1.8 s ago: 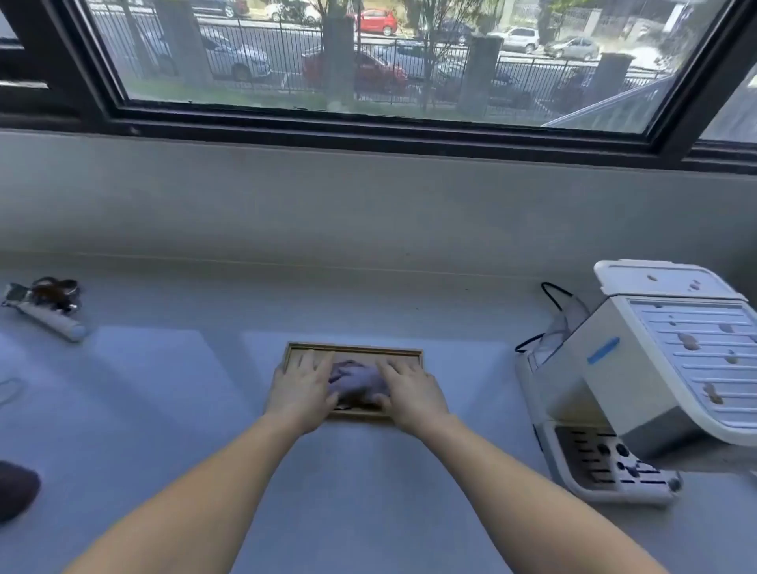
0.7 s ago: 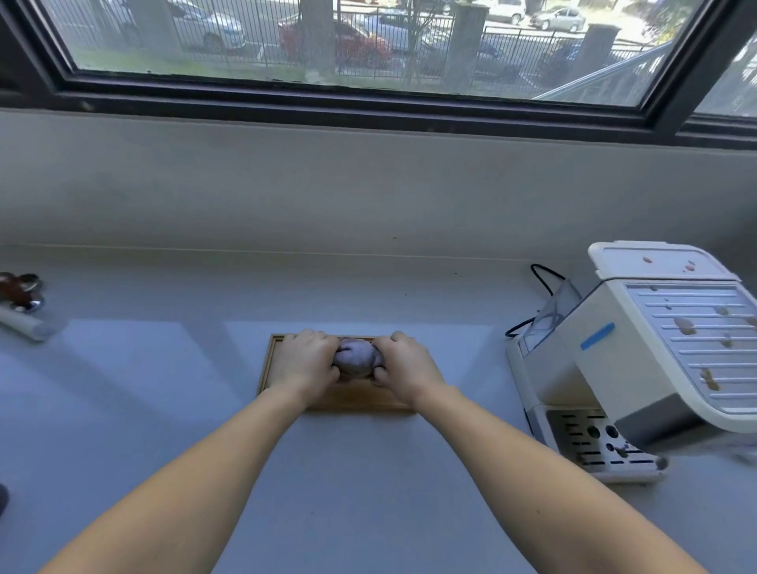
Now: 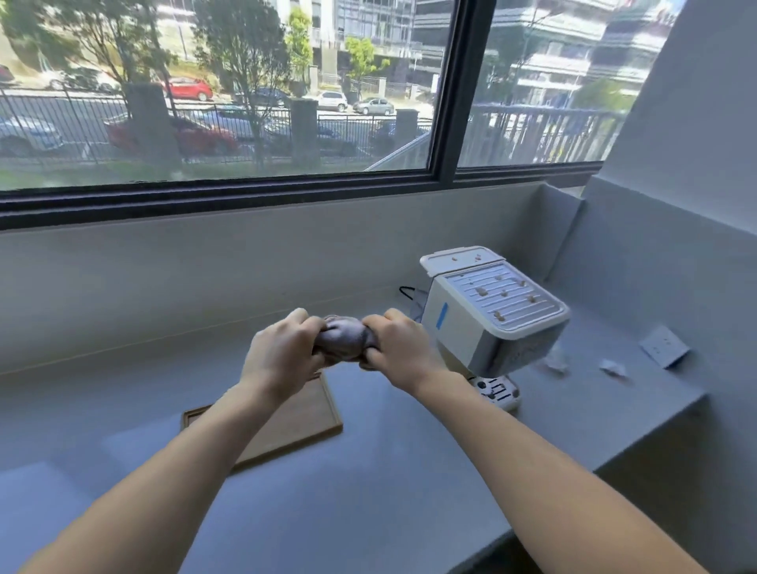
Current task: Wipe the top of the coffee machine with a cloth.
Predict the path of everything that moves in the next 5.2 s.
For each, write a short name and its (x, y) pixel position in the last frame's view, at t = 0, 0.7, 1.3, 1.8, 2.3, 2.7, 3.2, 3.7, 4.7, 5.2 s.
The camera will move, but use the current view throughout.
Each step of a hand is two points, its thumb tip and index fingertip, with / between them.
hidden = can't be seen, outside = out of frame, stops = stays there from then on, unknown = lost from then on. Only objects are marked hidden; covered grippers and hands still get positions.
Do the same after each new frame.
gray-purple cloth: (344, 338) (553, 272) (563, 292) (539, 301) (533, 317) (522, 312) (515, 316) (528, 309) (536, 305) (540, 307)
left hand: (326, 351)/(319, 330) (546, 285)/(533, 259) (554, 312)/(548, 303) (514, 324)/(485, 295) (511, 323)/(496, 318) (514, 323)/(495, 318) (521, 325)/(497, 319) (508, 321)/(496, 322) (512, 311)/(472, 291) (512, 312)/(473, 298)
right hand: (367, 351)/(369, 331) (575, 288)/(563, 261) (581, 301)/(556, 277) (550, 305)/(534, 292) (544, 322)/(540, 315) (539, 308)/(513, 297) (517, 318)/(503, 314) (538, 309)/(526, 307) (546, 300)/(538, 299) (548, 308)/(544, 309)

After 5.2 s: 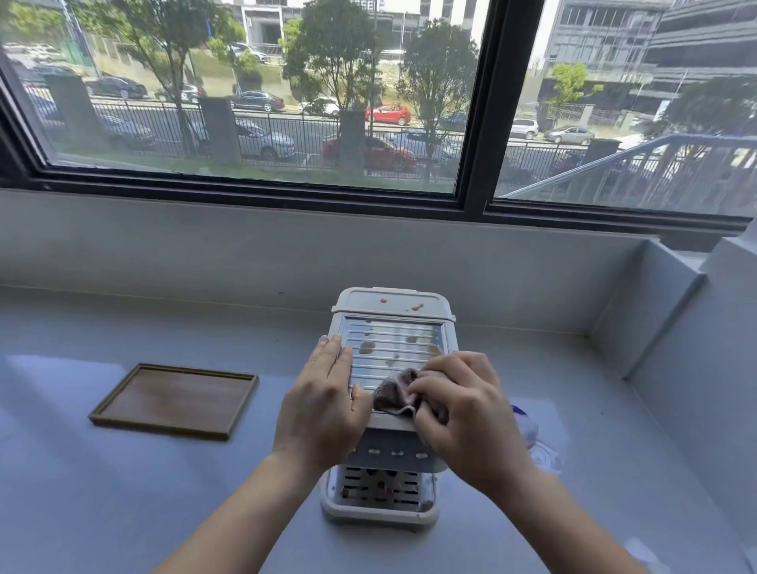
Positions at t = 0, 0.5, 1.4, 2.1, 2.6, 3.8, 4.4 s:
gray-purple cloth: (405, 394) (435, 399) (418, 365) (422, 352) (417, 366) (417, 315) (415, 304)
right hand: (423, 401)/(416, 400) (463, 392)/(447, 392) (435, 361)/(410, 346) (432, 336)/(414, 336) (426, 357)/(412, 337) (414, 315)/(413, 305) (416, 299)/(417, 291)

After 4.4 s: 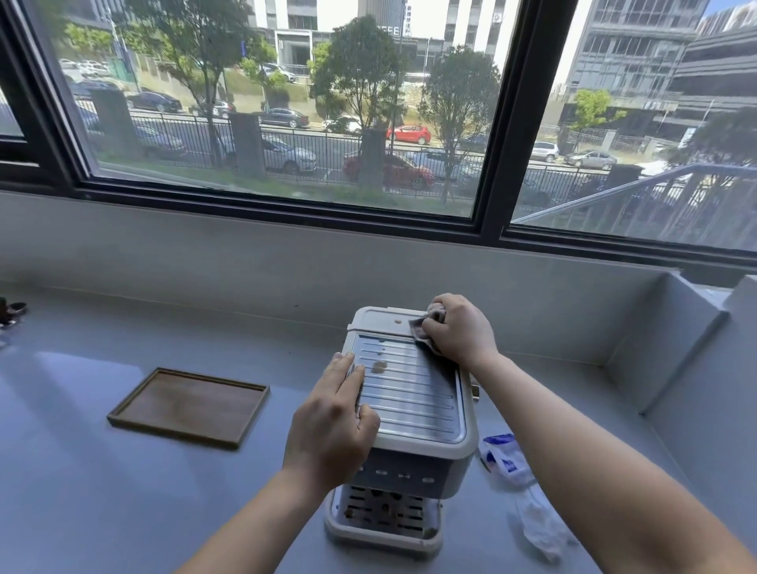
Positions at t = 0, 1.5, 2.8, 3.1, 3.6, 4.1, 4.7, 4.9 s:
gray-purple cloth: (428, 327) (419, 338) (390, 373) (363, 357) (392, 366) (375, 383) (375, 376) (371, 351)
left hand: (364, 403)/(359, 364) (362, 406)/(363, 405) (378, 419)/(380, 408) (377, 417)/(374, 412) (385, 413)/(373, 381) (387, 399)/(387, 373) (382, 383)/(386, 362) (379, 359)/(383, 337)
right hand: (429, 322)/(430, 314) (418, 333)/(420, 318) (386, 368)/(390, 347) (354, 364)/(362, 339) (396, 352)/(403, 309) (412, 370)/(420, 353) (417, 363)/(416, 348) (419, 364)/(416, 350)

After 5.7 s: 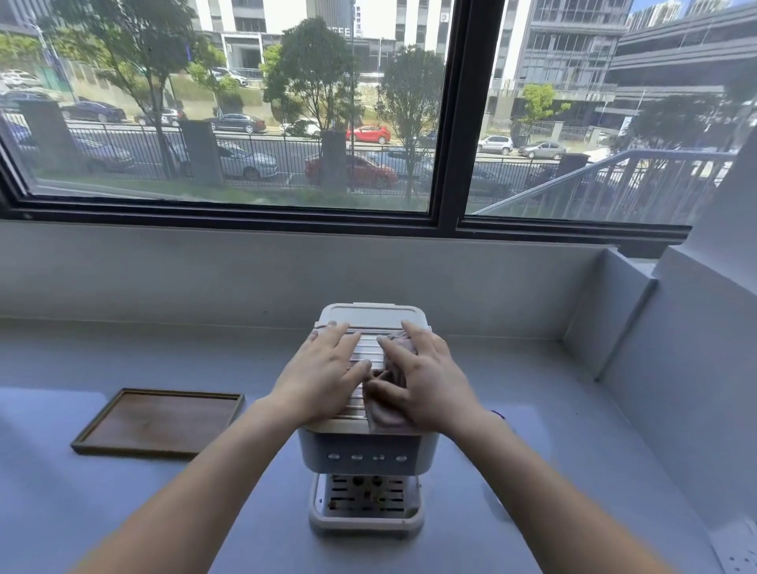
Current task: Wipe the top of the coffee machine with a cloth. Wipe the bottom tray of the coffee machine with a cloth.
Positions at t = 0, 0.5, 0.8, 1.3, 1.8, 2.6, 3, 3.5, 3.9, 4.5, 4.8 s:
gray-purple cloth: (389, 388) (406, 413) (424, 401) (447, 490) (428, 511) (401, 502) (407, 492) (382, 502) (393, 508) (406, 493) (417, 526)
left hand: (362, 359)/(356, 331) (364, 371)/(356, 337) (354, 368)/(351, 373) (298, 456)/(285, 402) (323, 522)/(298, 478) (323, 521)/(307, 476) stops
right hand: (367, 381)/(378, 336) (402, 411)/(393, 392) (426, 380)/(427, 358) (454, 462)/(456, 451) (426, 500)/(421, 486) (395, 516)/(395, 492) (410, 496)/(403, 476) (390, 511)/(379, 495) (399, 518)/(386, 500) (408, 511)/(403, 488) (405, 539)/(422, 491)

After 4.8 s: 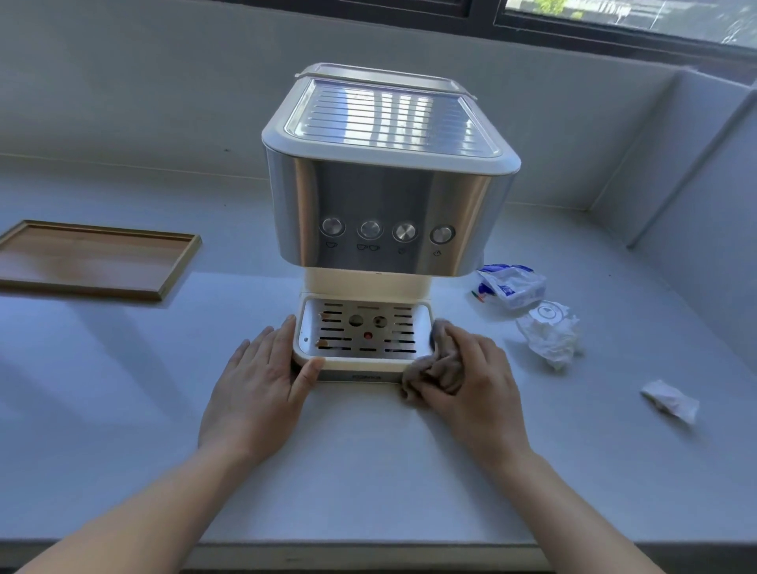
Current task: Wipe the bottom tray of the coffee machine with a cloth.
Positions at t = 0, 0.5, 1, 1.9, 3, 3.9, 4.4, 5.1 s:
gray-purple cloth: (434, 368) (447, 391) (372, 408) (377, 345) (363, 315) (391, 330) (330, 338) (326, 317)
right hand: (418, 383)/(441, 330) (447, 399)/(449, 373) (373, 426)/(370, 413) (383, 343)/(375, 343) (378, 332)/(356, 311) (411, 356)/(380, 333) (355, 367)/(328, 355) (336, 343)/(316, 285)

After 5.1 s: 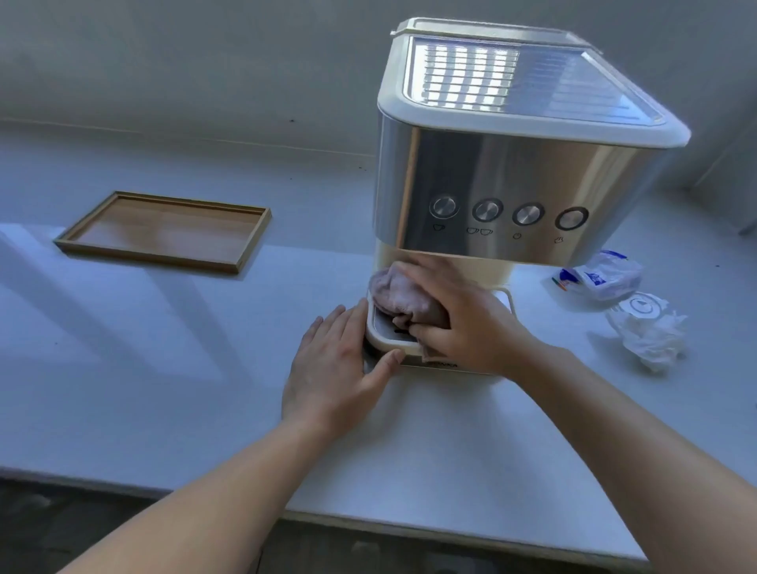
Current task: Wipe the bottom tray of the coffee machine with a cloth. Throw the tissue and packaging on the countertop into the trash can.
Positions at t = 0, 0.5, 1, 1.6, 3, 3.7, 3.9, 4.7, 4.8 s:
gray-purple cloth: (406, 301) (459, 316) (388, 279) (392, 365) (372, 420) (166, 328) (133, 320) (142, 339) (138, 334)
left hand: (399, 347)/(370, 298) (479, 330)/(453, 298) (382, 268)/(389, 268) (382, 397)/(387, 361) (354, 434)/(345, 429) (128, 342)/(121, 336) (93, 340)/(83, 331) (104, 343)/(116, 333) (98, 338)/(112, 326)
right hand: (415, 328)/(396, 266) (459, 371)/(506, 298) (458, 366)/(508, 295) (457, 366)/(509, 296) (395, 439)/(373, 421) (157, 363)/(170, 322) (128, 348)/(136, 315) (142, 353)/(160, 325) (137, 351)/(161, 319)

